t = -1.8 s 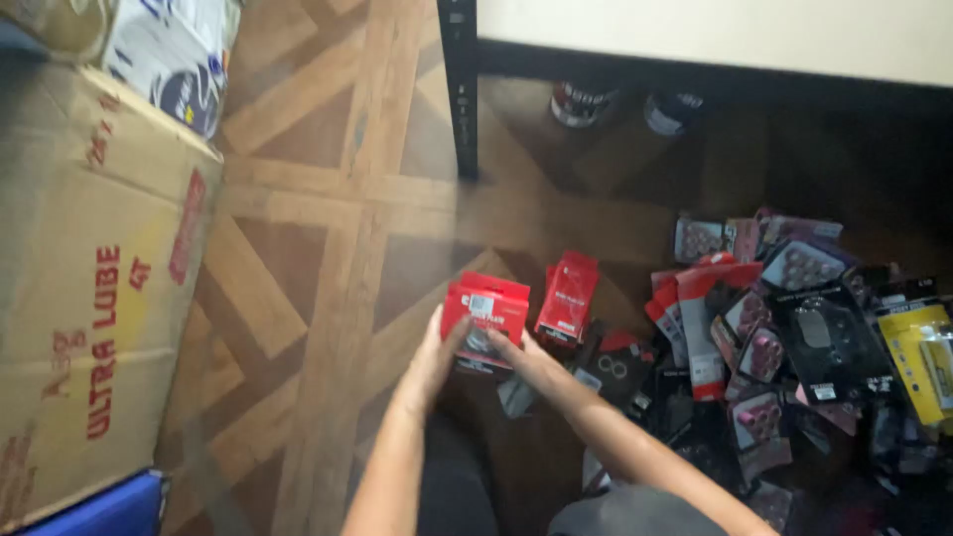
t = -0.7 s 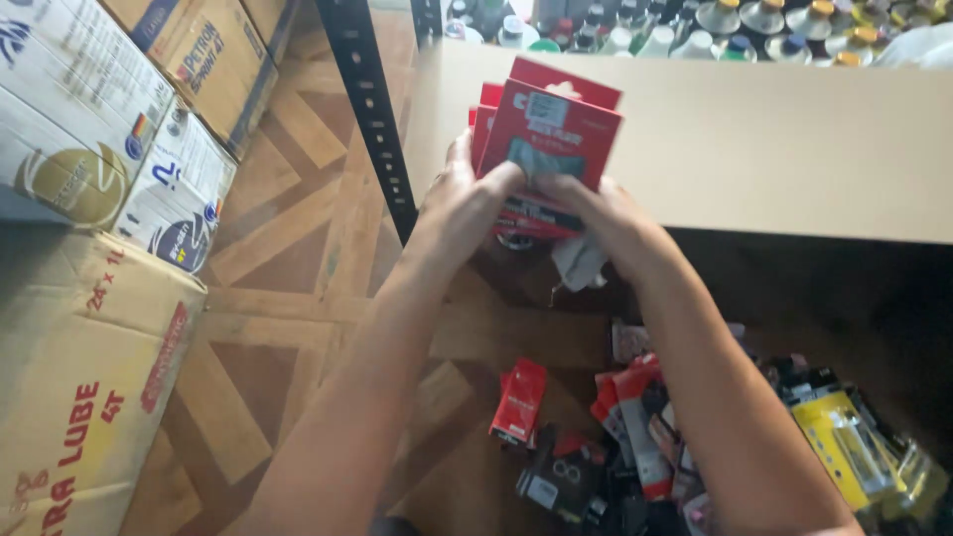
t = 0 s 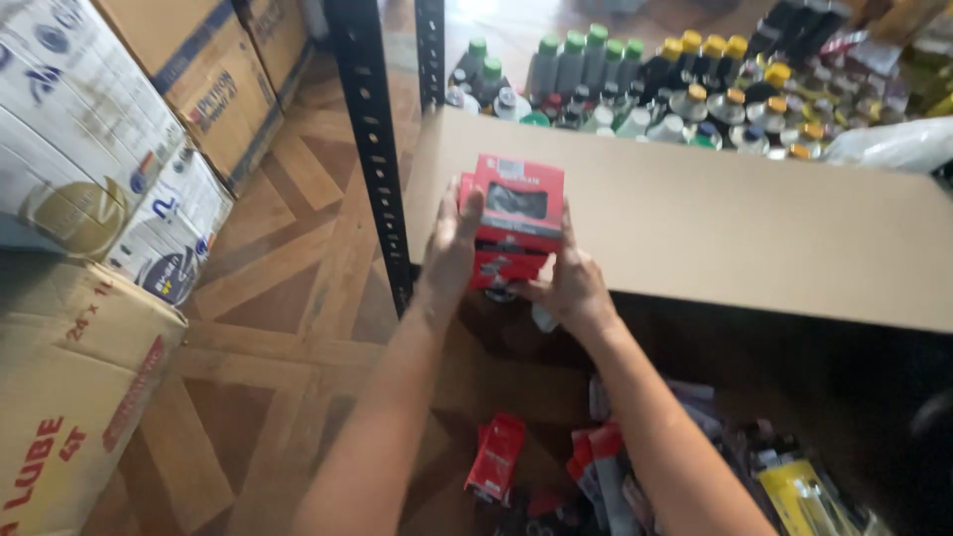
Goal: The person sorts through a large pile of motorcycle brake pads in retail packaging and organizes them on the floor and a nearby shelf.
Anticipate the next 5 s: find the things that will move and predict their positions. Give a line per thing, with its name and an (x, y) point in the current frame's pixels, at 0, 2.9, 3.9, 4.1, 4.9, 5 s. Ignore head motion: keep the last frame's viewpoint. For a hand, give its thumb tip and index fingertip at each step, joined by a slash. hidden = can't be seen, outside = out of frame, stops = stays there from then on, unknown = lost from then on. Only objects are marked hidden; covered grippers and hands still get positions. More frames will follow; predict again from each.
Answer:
stack of wide red window boxes: (511, 219) (511, 180) (445, 188) (443, 173) (452, 222) (454, 232)
stack of narrow red boxes: (494, 457) (494, 457) (494, 457) (494, 457) (470, 402) (466, 391)
white wiping cloth: (543, 314) (547, 299) (471, 257) (461, 250) outside outside
right hand: (513, 286)/(569, 199) (538, 246)/(561, 216) (497, 169)/(466, 196) (485, 153)/(443, 175) (556, 482)/(540, 477) (537, 482)/(525, 475)

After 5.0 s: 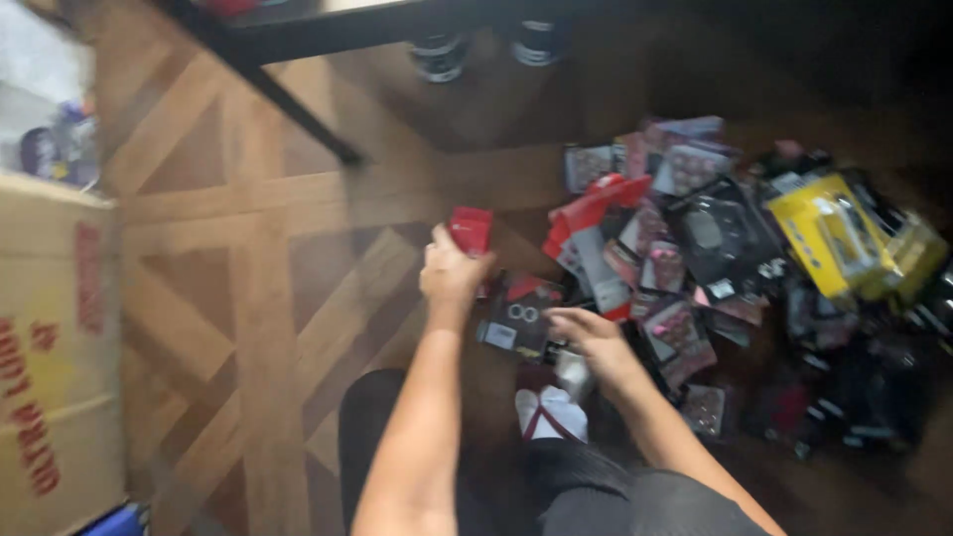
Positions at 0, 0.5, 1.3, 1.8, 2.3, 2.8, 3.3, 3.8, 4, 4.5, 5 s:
stack of wide red window boxes: (231, 6) (231, 6) (231, 6) (231, 6) outside outside outside outside outside outside outside
stack of narrow red boxes: (471, 238) (482, 255) outside outside outside outside outside outside outside outside outside
white wiping cloth: (570, 369) (501, 339) (509, 37) (499, 57) (486, 38) (505, 25) outside outside outside outside outside
left hand: (499, 261)/(442, 226) (479, 270)/(470, 263) outside (404, 10)/(403, 0) (385, 14)/(355, 17) outside outside outside outside outside outside
right hand: (562, 317)/(551, 312) (494, 293)/(492, 296) outside outside outside outside outside outside outside outside outside

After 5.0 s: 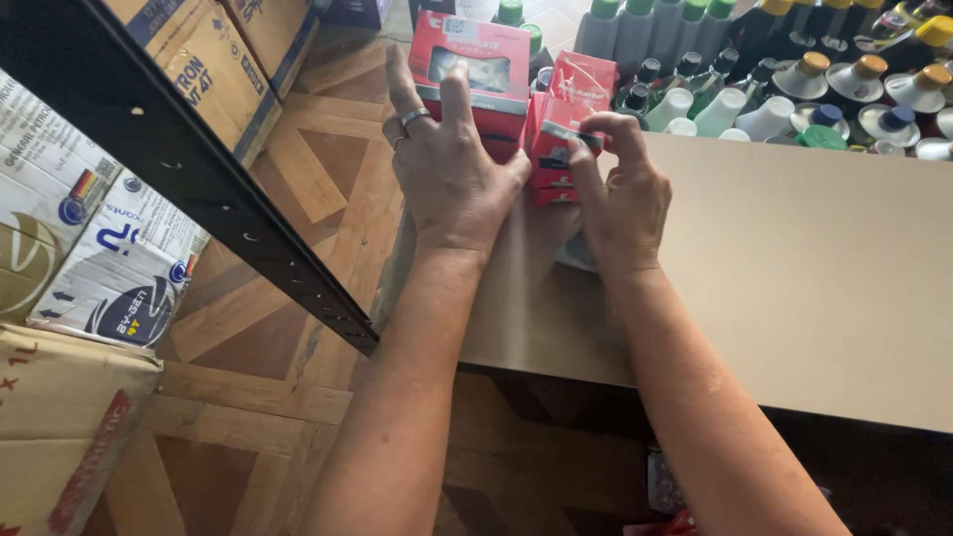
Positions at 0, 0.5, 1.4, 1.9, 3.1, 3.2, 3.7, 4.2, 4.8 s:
white wiping cloth: (576, 250) (588, 236) outside outside outside outside outside hidden hidden
left hand: (528, 152)/(457, 65) (559, 164)/(562, 95) outside outside outside outside outside outside outside
right hand: (575, 144)/(593, 126) (601, 139)/(616, 101) outside outside outside outside outside outside outside

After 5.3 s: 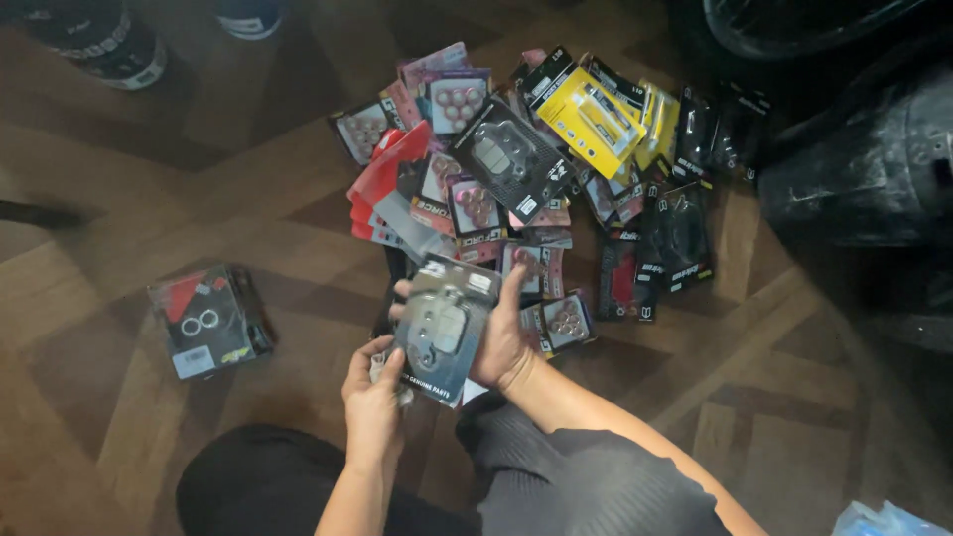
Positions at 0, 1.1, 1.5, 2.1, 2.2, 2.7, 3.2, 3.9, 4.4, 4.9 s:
white wiping cloth: (387, 372) (448, 327) (382, 314) (315, 314) (353, 315) hidden hidden (266, 307) (431, 356) (277, 294)
black brake pad pack: (442, 328) (398, 334) (383, 343) (404, 317) (406, 295) (336, 283) (263, 297) (245, 297) stops
black brake pad pack: (511, 159) (511, 159) (511, 159) (511, 159) (511, 159) (511, 159) (511, 159) (549, 203) (360, 326) (361, 380)
left hand: (399, 348)/(395, 336) (432, 363)/(432, 316) (354, 352)/(357, 308) (307, 320)/(320, 308) (328, 310)/(350, 307) (316, 308)/(310, 294) (245, 319)/(227, 303) (274, 338)/(260, 312) (411, 382)/(403, 330) (283, 336)/(270, 298)
right hand: (526, 263)/(420, 266) (475, 274)/(380, 311) (410, 382)/(392, 350) (433, 329)/(423, 320) (434, 309)/(427, 303) (420, 358)/(388, 336) (425, 362)/(404, 333) (556, 222)/(566, 208) (440, 343)/(410, 312) (420, 381)/(391, 356)

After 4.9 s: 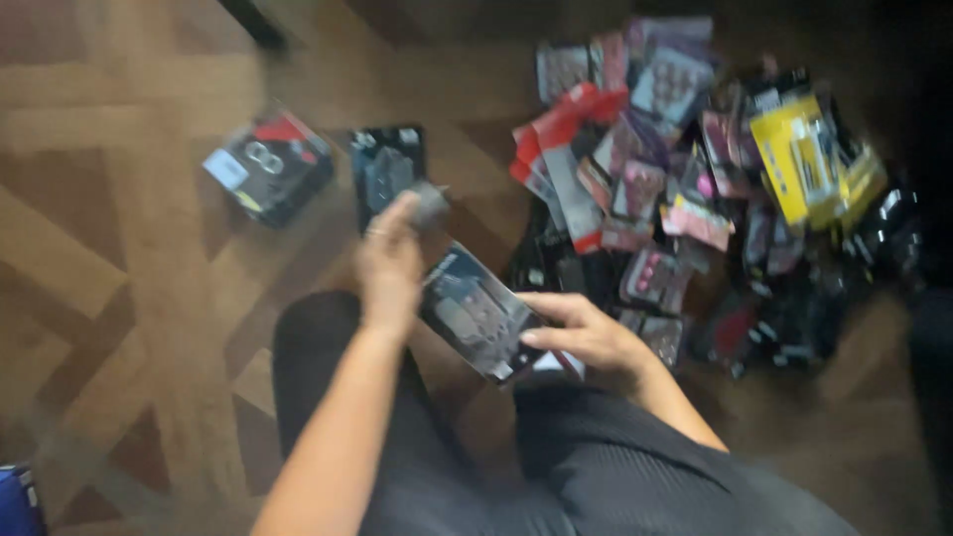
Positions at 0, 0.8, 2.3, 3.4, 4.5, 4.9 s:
white wiping cloth: (426, 204) hidden (328, 192) (494, 260) (579, 303) (529, 246)
black brake pad pack: (479, 313) (563, 316) (395, 190) stops
black brake pad pack: (584, 277) hidden (563, 272) (586, 287) (544, 285) (544, 342)
left hand: (416, 244)/(419, 205) (515, 329)/(523, 324) (352, 209)/(322, 184) (469, 266)/(479, 240) (565, 365)/(594, 321) (520, 305)/(548, 263)
right hand: (530, 336)/(506, 303) (556, 302)/(567, 290) (543, 308)/(600, 259) (569, 335)/(610, 257) (579, 308)/(568, 284) (562, 335)/(544, 314)

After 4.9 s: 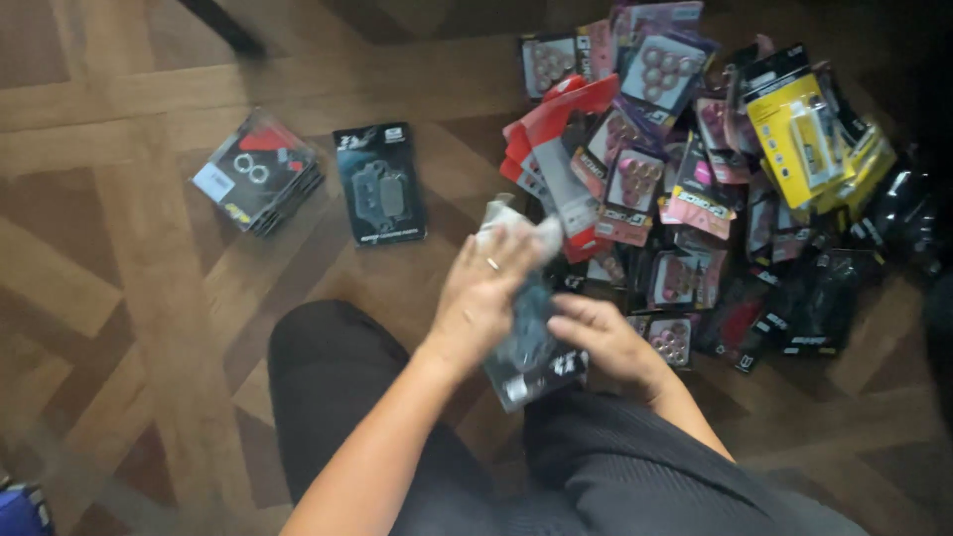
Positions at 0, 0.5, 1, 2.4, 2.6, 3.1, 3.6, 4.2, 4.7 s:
white wiping cloth: (518, 231) hidden hidden hidden hidden (555, 281) (556, 240) (554, 234) (522, 232)
black brake pad pack: (532, 331) (515, 361) (369, 173) (385, 195) stops
black brake pad pack: (528, 246) (528, 246) (547, 242) (554, 266) (555, 281) (517, 282) (518, 274) (525, 254) (554, 281)
left hand: (511, 292)/(538, 248) (505, 345)/(511, 331) (357, 204)/(358, 193) (412, 294)/(412, 289) (460, 299)/(451, 288) (536, 325)/(556, 282) (530, 300)/(556, 254) (544, 284)/(553, 233) (530, 237)/(532, 220)
right hand: (557, 322)/(539, 300) (542, 327)/(542, 320) (543, 279)/(552, 250) (560, 305)/(584, 269) (567, 309)/(562, 291) (554, 332)/(540, 320) (555, 334)/(540, 315) (564, 322)/(554, 285) (611, 308)/(600, 290)

